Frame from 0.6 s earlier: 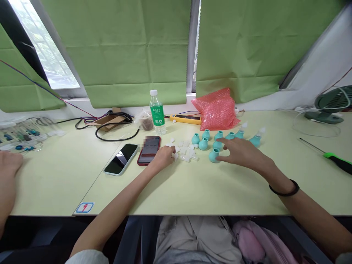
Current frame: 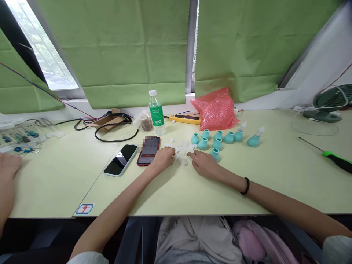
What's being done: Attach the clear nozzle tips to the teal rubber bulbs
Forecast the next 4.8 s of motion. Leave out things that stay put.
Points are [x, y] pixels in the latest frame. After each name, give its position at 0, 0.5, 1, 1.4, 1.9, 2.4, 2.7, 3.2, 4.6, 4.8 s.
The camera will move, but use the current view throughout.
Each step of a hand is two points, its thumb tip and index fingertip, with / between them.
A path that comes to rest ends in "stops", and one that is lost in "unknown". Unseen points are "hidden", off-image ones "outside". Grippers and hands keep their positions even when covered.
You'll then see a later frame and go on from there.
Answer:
left hand: [170, 156]/[173, 157] [185, 164]/[190, 162] [186, 160]/[188, 157] [187, 161]/[191, 158] [189, 161]/[191, 157] [187, 160]/[191, 159] [188, 163]/[192, 160] [189, 164]/[191, 159] stops
right hand: [195, 161]/[190, 157] [200, 167]/[189, 158] [192, 164]/[189, 161] [191, 160]/[188, 158] [192, 158]/[191, 164] [192, 159]/[193, 166] [192, 158]/[193, 167] [192, 158]/[191, 164] [193, 161]/[190, 155] [194, 162]/[190, 156]

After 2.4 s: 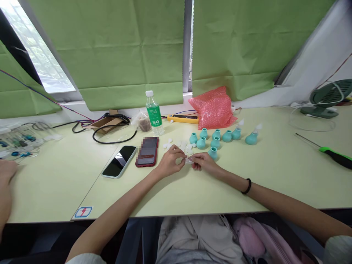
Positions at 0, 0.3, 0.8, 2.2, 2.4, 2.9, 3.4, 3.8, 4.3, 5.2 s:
teal rubber bulb: [213, 153] [213, 153] [213, 153] [213, 153] [213, 153] [213, 153] [212, 153] [201, 156] [201, 162] [202, 163]
left hand: [185, 160]/[190, 159] [186, 163]/[190, 160] [188, 163]/[189, 158] [189, 162]/[190, 156] [190, 163]/[190, 158] [189, 161]/[190, 155] [190, 162]/[189, 154] [190, 158]/[191, 154] [192, 163]/[193, 158] [194, 168]/[196, 157]
right hand: [190, 158]/[191, 165] [190, 157]/[192, 166] [190, 157]/[190, 164] [192, 161]/[188, 155] [191, 161]/[188, 155] [194, 159]/[191, 152] [210, 157]/[214, 149] [204, 163]/[197, 153] [200, 165]/[199, 162] [198, 169]/[200, 168]

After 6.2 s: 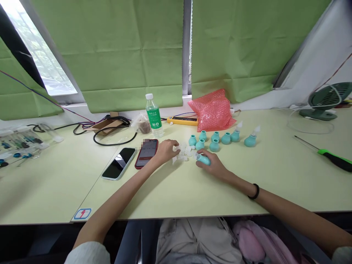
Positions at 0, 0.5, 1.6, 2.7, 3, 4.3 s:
teal rubber bulb: [203, 159] [200, 166] [201, 168] [216, 156] [241, 144] [238, 146]
clear nozzle base: [193, 154] [190, 164] [191, 168] [214, 149] [242, 135] [241, 139]
translucent nozzle tip: [179, 148] [185, 161] [186, 167] [211, 145] [241, 127] [244, 134]
left hand: [180, 151]/[179, 148] [184, 159]/[187, 158] [185, 166]/[190, 164] [182, 156]/[184, 152] [179, 161]/[179, 155] [173, 158]/[176, 154]
right hand: [197, 162]/[197, 157] [194, 168]/[191, 160] [194, 174]/[192, 169] [213, 154]/[211, 151] [240, 139]/[242, 135] [179, 158]/[179, 157]

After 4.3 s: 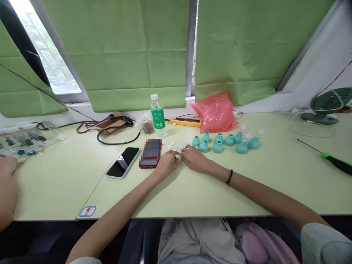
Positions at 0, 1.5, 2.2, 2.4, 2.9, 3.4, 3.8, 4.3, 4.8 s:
left hand: [177, 158]/[180, 154] [188, 163]/[190, 162] [186, 164]/[190, 163] [188, 164]/[191, 162] [189, 163]/[189, 160] [189, 159]/[190, 160] [189, 159]/[190, 160] [188, 159]/[189, 160] [187, 156]/[190, 158]
right hand: [182, 158]/[182, 158] [194, 164]/[187, 156] [192, 163]/[191, 155] [193, 161]/[191, 156] [195, 160]/[192, 154] [193, 162]/[191, 159] stops

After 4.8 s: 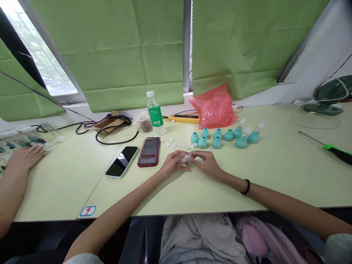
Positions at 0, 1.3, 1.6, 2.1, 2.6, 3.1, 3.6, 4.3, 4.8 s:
teal rubber bulb: [202, 143] [202, 143] [202, 143] [202, 143] [201, 144] [198, 144] [182, 154] [175, 156] [176, 156]
clear nozzle base: [186, 158] [187, 160] [187, 158] [187, 159] [200, 139] [199, 138] [195, 146] [187, 157] [189, 157]
left hand: [185, 154]/[188, 155] [185, 158]/[188, 162] [184, 157]/[189, 161] [184, 160]/[189, 161] [184, 156]/[193, 158] [188, 158]/[192, 159] [180, 153]/[183, 153] [182, 155]/[181, 155] [186, 162]/[182, 154]
right hand: [190, 160]/[187, 156] [190, 161]/[185, 157] [190, 159]/[187, 156] [189, 162]/[186, 159] [200, 140]/[200, 137] [198, 141]/[197, 137] [198, 148]/[195, 145] [194, 162]/[189, 156] [192, 159]/[188, 158]

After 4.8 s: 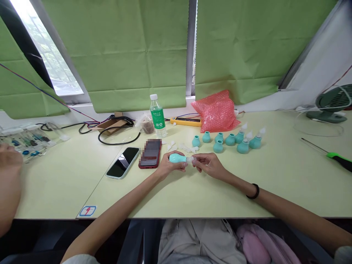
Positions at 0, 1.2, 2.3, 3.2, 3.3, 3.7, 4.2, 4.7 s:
translucent nozzle tip: hidden [196, 149] [196, 149] [194, 157] [193, 158] [193, 161] [192, 159] [194, 156]
right hand: [194, 162]/[190, 160] [192, 160]/[193, 165] [202, 149]/[199, 147] [199, 159]/[193, 156] [199, 160]/[193, 157] [199, 162]/[194, 161] [198, 162]/[192, 159] [199, 160]/[194, 157]

